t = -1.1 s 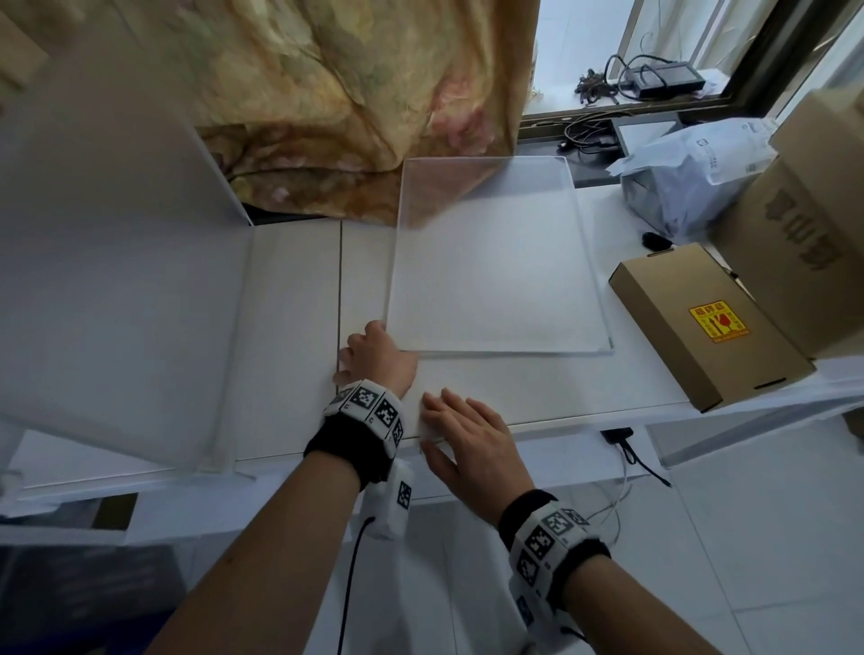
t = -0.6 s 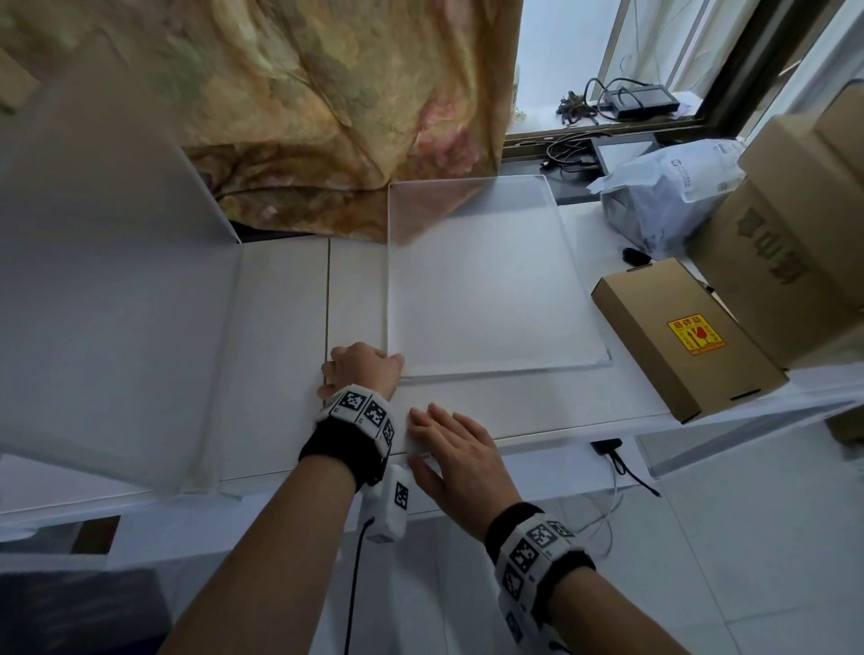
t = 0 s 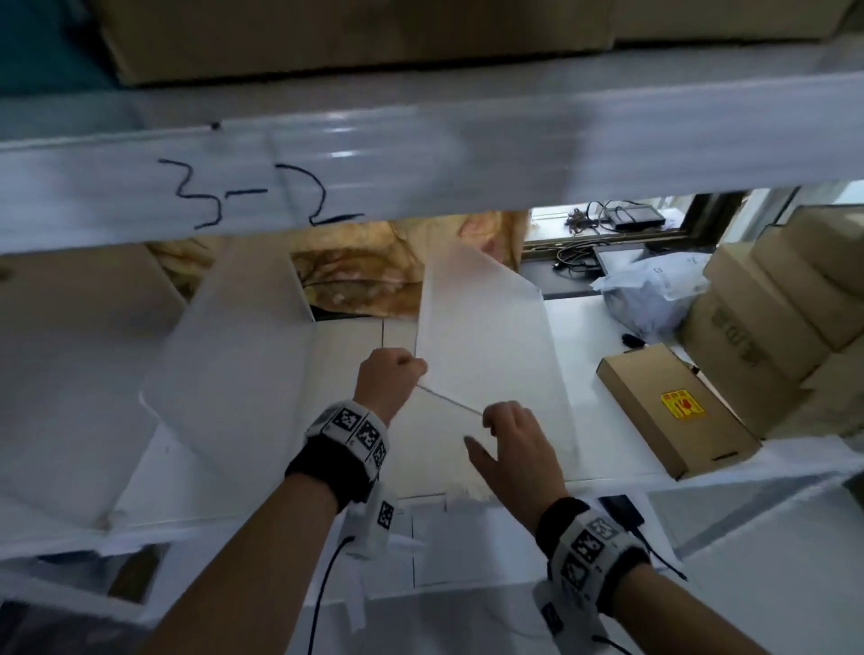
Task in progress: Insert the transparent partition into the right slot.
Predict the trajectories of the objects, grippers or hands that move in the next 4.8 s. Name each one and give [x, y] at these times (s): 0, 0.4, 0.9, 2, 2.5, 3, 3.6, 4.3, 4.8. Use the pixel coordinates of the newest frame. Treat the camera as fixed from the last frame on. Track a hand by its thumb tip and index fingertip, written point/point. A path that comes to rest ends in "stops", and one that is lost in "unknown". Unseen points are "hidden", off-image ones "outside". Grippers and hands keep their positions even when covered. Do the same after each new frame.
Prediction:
translucent plastic partition panel: [489, 348] [506, 345] [481, 334] [472, 333] [471, 334] [464, 324] [466, 319] [456, 331] [460, 333]
left hand: [426, 364]/[416, 378] [501, 322]/[493, 352] [455, 411]/[459, 438] [467, 377]/[472, 380] [492, 347]/[516, 367] [506, 309]/[479, 260] [499, 299]/[478, 267] [483, 308]/[468, 298] [480, 296]/[489, 301]
right hand: [468, 440]/[482, 427] [489, 376]/[499, 325] [509, 376]/[515, 314] [501, 387]/[499, 315] [491, 398]/[482, 343] [482, 387]/[473, 392] [482, 380]/[475, 389] [459, 406]/[456, 391] [476, 292]/[450, 295]

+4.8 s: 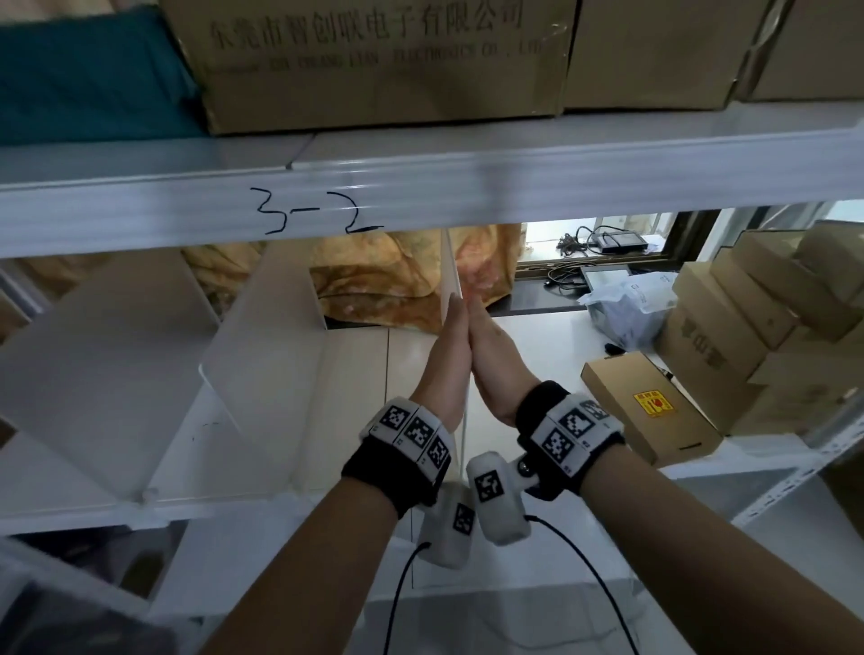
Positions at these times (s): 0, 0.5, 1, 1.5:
right hand: [466, 292]/[447, 297] [476, 302]/[453, 314] [480, 304]/[459, 313] [473, 308]/[449, 319]

